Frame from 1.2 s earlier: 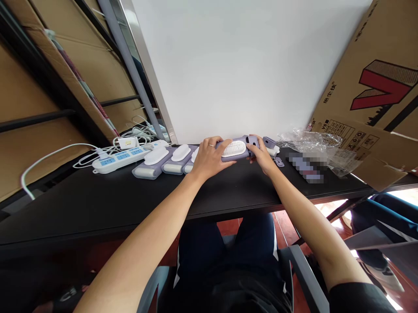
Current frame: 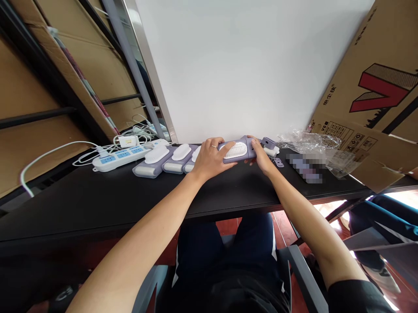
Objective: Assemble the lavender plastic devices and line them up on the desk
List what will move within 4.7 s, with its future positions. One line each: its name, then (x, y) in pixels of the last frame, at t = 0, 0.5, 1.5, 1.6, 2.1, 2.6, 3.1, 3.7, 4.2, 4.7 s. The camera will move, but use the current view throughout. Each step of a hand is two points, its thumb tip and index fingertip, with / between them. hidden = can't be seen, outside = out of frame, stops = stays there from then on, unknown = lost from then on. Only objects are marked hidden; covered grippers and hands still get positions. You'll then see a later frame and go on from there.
lavender device with white brush: (237, 150) (236, 152) (233, 164) (231, 166) (215, 170) (211, 168) (215, 170) (222, 162) stops
lavender perforated device body: (251, 137) (251, 137) (251, 137) (251, 137) (251, 137) (243, 138) (237, 147) (237, 135) (223, 134) (202, 131)
small lavender cap: (268, 143) (268, 143) (268, 143) (268, 143) (268, 143) (268, 143) (268, 143) (268, 143) (268, 143) (258, 141)
left hand: (234, 161)/(233, 144) (234, 165)/(234, 144) (226, 156)/(231, 150) (228, 153)/(230, 152) (228, 154)/(229, 147) (225, 156)/(229, 150) (227, 156)/(229, 150) (231, 151)/(226, 139) (227, 143)/(213, 127) (200, 130)/(204, 134)
right hand: (251, 138)/(246, 136) (249, 142)/(244, 143) (239, 159)/(234, 161) (236, 159)/(232, 160) (229, 161)/(225, 161) (240, 140)/(247, 132) (232, 151)/(240, 142) (234, 130)/(241, 120) (246, 129)/(243, 128) (256, 144)/(259, 137)

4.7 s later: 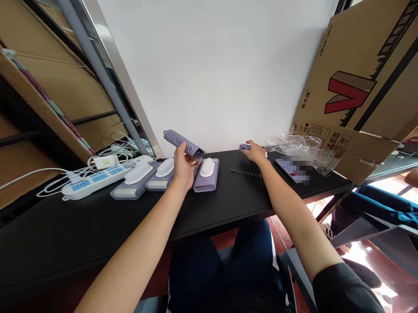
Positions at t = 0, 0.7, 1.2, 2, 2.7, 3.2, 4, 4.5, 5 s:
lavender perforated device body: (184, 145) (188, 146) (187, 145) (188, 145) (188, 145) (187, 145) (199, 144) (215, 152) (213, 153)
small lavender cap: (246, 148) (226, 164) stops
white roller: (256, 157) (256, 157) (256, 157) (256, 157) (256, 157) (256, 157) (241, 143) (235, 143) (235, 142)
clear plastic roller cover: hidden hidden hidden (244, 152) hidden hidden (261, 154) stops
left hand: (183, 143)/(189, 147) (185, 142)/(192, 147) (184, 141)/(192, 146) (185, 141)/(193, 147) (185, 141)/(193, 147) (185, 141)/(194, 147) (205, 147)/(195, 135) (219, 165)/(208, 138) (211, 163)/(211, 143)
right hand: (244, 151)/(247, 143) (251, 154)/(250, 151) (249, 159)/(252, 152) (242, 153)/(242, 149) (247, 157)/(248, 151) (241, 153)/(244, 149) (236, 142)/(239, 140) (239, 140)/(240, 139) (234, 151)/(235, 141)

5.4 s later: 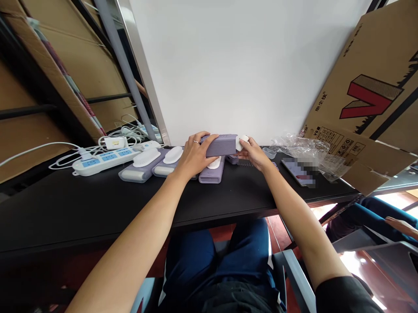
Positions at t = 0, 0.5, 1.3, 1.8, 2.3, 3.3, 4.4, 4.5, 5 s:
lavender perforated device body: (220, 145) (220, 145) (221, 146) (222, 146) (223, 147) (212, 140) (220, 142) stops
white roller: (242, 142) (240, 143) (240, 144) (239, 146) (241, 148) hidden (236, 134) stops
clear plastic roller cover: (270, 152) (270, 152) (270, 152) (270, 152) (270, 152) hidden (247, 138) (245, 139) (240, 136)
left hand: (216, 155)/(217, 135) (215, 156)/(217, 135) (216, 155)/(218, 136) (215, 154)/(219, 136) (213, 155)/(222, 138) (210, 149)/(209, 130) (221, 153)/(211, 132) (222, 152)/(212, 134) (222, 152)/(214, 135)
right hand: (238, 140)/(240, 140) (237, 140)/(236, 139) (236, 145)/(232, 136) (240, 140)/(232, 150) (240, 140)/(236, 149) (255, 142)/(253, 145) (242, 145)/(243, 133) (242, 147)/(241, 134) (245, 145)/(239, 135)

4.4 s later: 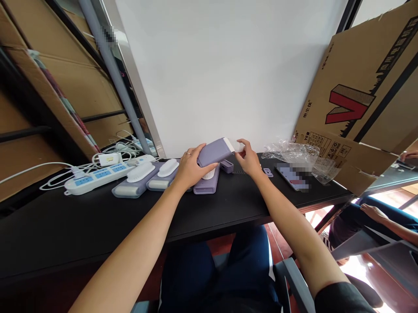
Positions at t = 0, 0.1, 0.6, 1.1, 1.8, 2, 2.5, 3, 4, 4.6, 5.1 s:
lavender perforated device body: (214, 152) (214, 152) (214, 153) (214, 152) (215, 155) (215, 155) (216, 154) (223, 156) (193, 143) (191, 145) (203, 149)
white roller: (229, 144) (229, 144) (229, 144) (228, 144) (231, 147) (231, 147) (232, 148) (221, 152) (200, 160) (198, 160) hidden
white oval brush head: (254, 165) (254, 165) (254, 165) (254, 165) (254, 165) (254, 165) (254, 165) (254, 165) hidden (251, 161) (224, 140)
clear plastic roller cover: (239, 147) (237, 149) (232, 146) (231, 146) (232, 147) (231, 147) (232, 148) (222, 152) (200, 162) (197, 162) hidden
left hand: (215, 163)/(205, 144) (216, 162)/(206, 145) (216, 162)/(208, 146) (215, 162)/(206, 146) (215, 166)/(211, 146) (216, 167)/(211, 146) (216, 166)/(210, 145) (220, 169)/(216, 145) (191, 141)/(195, 146) (179, 140)/(199, 141) (199, 144)/(210, 148)
right hand: (236, 154)/(236, 142) (236, 155)/(234, 143) (238, 153)/(232, 144) (235, 155)/(234, 140) (229, 151)/(231, 140) (229, 151)/(229, 141) (223, 155)/(229, 140) (231, 148)/(227, 152) (241, 160)/(241, 159) (252, 166)/(253, 161) (223, 143)/(225, 136)

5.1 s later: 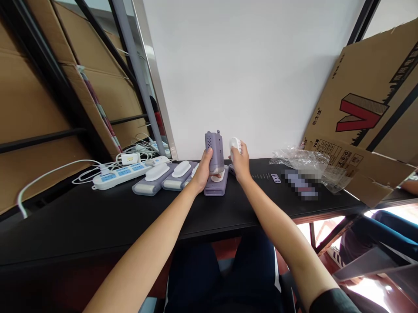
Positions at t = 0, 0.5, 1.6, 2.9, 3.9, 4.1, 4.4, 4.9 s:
lavender perforated device body: (215, 152) (219, 154) (224, 157) (223, 157) (222, 151) (203, 146) (211, 151) (252, 191)
white roller: hidden hidden hidden hidden hidden hidden (216, 166) (243, 201)
white oval brush head: (235, 145) (231, 148) (234, 156) (232, 154) (233, 146) (212, 141) (214, 145) (256, 185)
metal coil spring: (261, 177) (261, 177) (261, 177) (261, 177) (261, 177) (261, 177) (250, 181) (248, 172)
clear plastic roller cover: hidden hidden hidden hidden hidden hidden (215, 168) (243, 202)
left hand: (212, 148)/(221, 152) (218, 151)/(223, 145) (225, 158)/(222, 142) (223, 157)/(221, 142) (227, 164)/(212, 141) (204, 146)/(206, 139) (207, 145)/(220, 150) (252, 181)/(252, 179)
right hand: (233, 148)/(235, 140) (236, 144)/(235, 134) (237, 143)/(235, 141) (234, 141)/(229, 142) (234, 141)/(219, 150) (239, 151)/(239, 154) (250, 183)/(250, 180) (268, 179)/(269, 175)

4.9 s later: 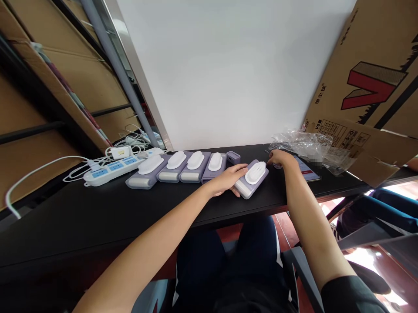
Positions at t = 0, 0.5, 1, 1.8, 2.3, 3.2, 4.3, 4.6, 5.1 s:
metal coil spring: (247, 159) (242, 146) (236, 125) (236, 139) (237, 141) (239, 144) (241, 146) (239, 147) (233, 140)
small lavender slotted plate: (272, 164) (271, 165) (226, 135) (212, 138) (212, 137) (215, 138) (219, 138) (218, 139) (215, 142)
clear plastic roller cover: (242, 190) (240, 182) stops
left hand: (251, 168)/(251, 166) (239, 159)/(242, 158) (222, 144)/(224, 143) (215, 146)/(217, 150) (214, 146)/(217, 145) (215, 148)/(218, 145) (220, 149)/(222, 145) (218, 147)/(222, 148) (213, 146)/(214, 151)
right hand: (268, 165)/(270, 161) (265, 167)/(267, 164) (223, 133)/(229, 135) (224, 136)/(226, 141) (218, 146)/(222, 140) (218, 144)/(224, 142) (220, 143)/(227, 141) (219, 143)/(226, 142) (217, 149)/(216, 136)

